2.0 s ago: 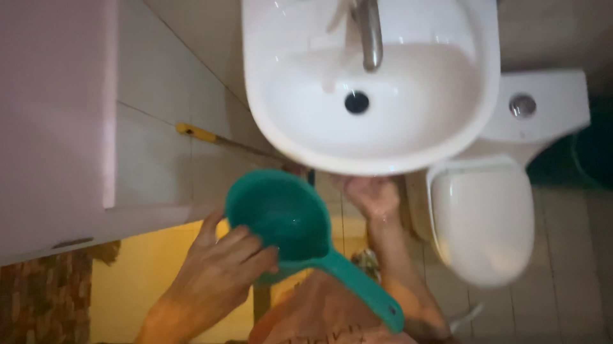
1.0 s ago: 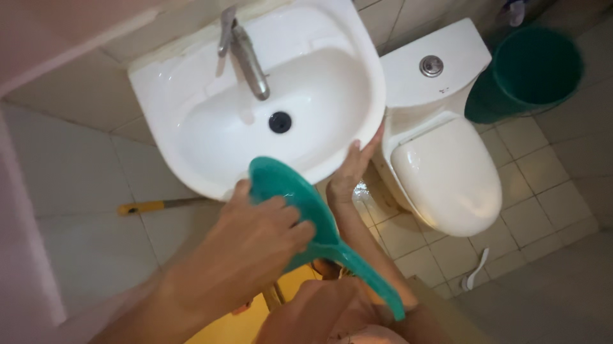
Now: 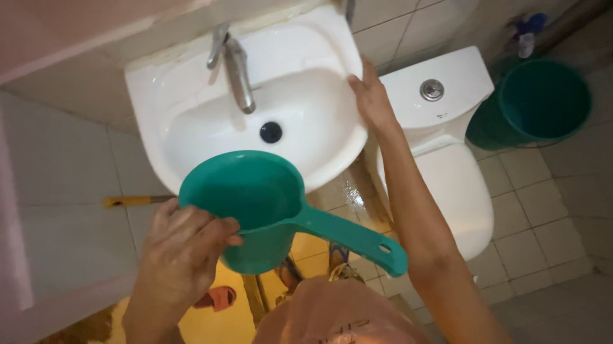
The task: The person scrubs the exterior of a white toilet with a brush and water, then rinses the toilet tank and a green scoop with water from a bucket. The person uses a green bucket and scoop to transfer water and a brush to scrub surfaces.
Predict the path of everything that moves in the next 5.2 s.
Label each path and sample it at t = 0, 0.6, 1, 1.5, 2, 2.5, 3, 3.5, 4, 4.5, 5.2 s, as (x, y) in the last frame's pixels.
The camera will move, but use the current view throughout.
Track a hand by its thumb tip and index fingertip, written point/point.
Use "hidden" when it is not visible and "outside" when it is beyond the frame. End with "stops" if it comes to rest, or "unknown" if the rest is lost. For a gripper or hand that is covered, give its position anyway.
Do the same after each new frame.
green plastic scoop: (251, 205) (160, 246) (104, 236) (43, 211) (103, 259) (123, 270) (137, 288) (286, 183) (350, 205) (413, 251) (466, 208)
left hand: (230, 235)/(233, 224) (150, 286)/(149, 276) (121, 243)/(131, 237) (47, 259)/(49, 252) (91, 291)/(90, 294) (109, 311)/(109, 299) (121, 322)/(120, 319) (297, 161)/(296, 170) (316, 241)/(330, 241) (394, 265)/(394, 266) (429, 176)/(431, 183)
right hand: (353, 76)/(359, 57) (248, 198)/(226, 172) (193, 173)/(195, 167) (171, 152)/(172, 145) (176, 184)/(181, 171) (226, 152)/(213, 141) (348, 156)/(337, 142) (340, 88)/(343, 58) (365, 147)/(366, 123) (410, 278)/(384, 276) (439, 246)/(450, 241)

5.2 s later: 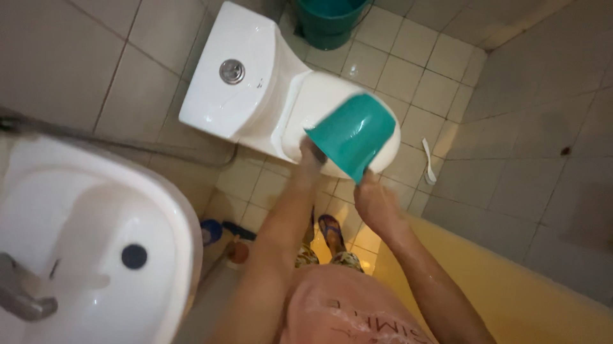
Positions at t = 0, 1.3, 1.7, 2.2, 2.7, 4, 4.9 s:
green plastic scoop: (352, 136) (447, 120) (443, 116) (384, 103) (375, 72) (370, 48) (476, 27)
bathroom door: (498, 291) (498, 291) (498, 291) (494, 311) (460, 306) (475, 256) hidden
left hand: (317, 126)/(326, 128) (391, 115)/(397, 121) (432, 139)/(436, 148) (378, 121)/(375, 134) (362, 92)/(358, 106) (361, 64)/(360, 80) (471, 45)/(466, 60)
right hand: (362, 188)/(369, 172) (428, 166)/(440, 153) (438, 155)/(431, 159) (494, 247)/(503, 254) (438, 237)/(443, 238) (450, 215)/(452, 214) (524, 70)/(515, 69)

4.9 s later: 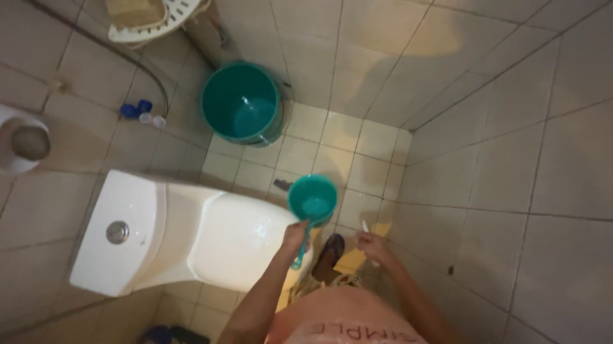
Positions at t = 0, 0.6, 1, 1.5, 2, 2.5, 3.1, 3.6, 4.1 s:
green plastic scoop: (312, 200) (343, 178) (302, 141) (286, 111) (253, 86) (241, 102) (256, 118) (257, 127) (247, 130)
green bucket: (243, 103) (243, 103) (243, 103) (243, 103) (243, 103) (243, 103) (250, 104) (246, 117) (233, 126)
left hand: (307, 219)/(310, 228) (333, 200)/(333, 208) (300, 160)/(301, 172) (287, 131)/(293, 138) (259, 103)/(265, 115) (247, 106)/(248, 111) (265, 112)/(262, 114) (265, 125)/(261, 128) (253, 127)/(250, 132)
right hand: (354, 238)/(352, 231) (336, 214)/(333, 215) (316, 176)/(314, 175) (298, 131)/(300, 142) (286, 114)/(286, 123) (270, 83)/(271, 69) (272, 79)/(267, 67) (266, 82)/(257, 72) (262, 93)/(252, 82)

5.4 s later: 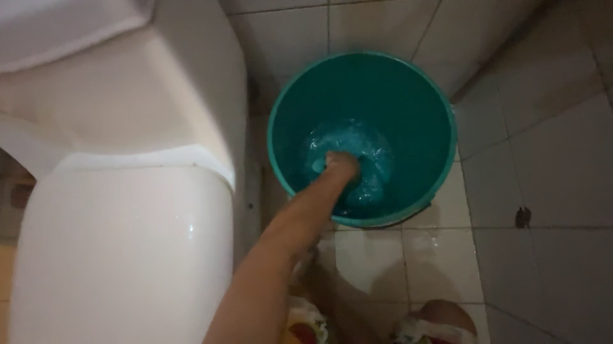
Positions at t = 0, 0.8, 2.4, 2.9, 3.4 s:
green plastic scoop: (347, 170) (303, 115) outside outside outside
left hand: (355, 167)/(349, 164) (262, 146)/(257, 169) unknown
right hand: (308, 246)/(302, 245) (345, 292)/(333, 268) outside outside outside

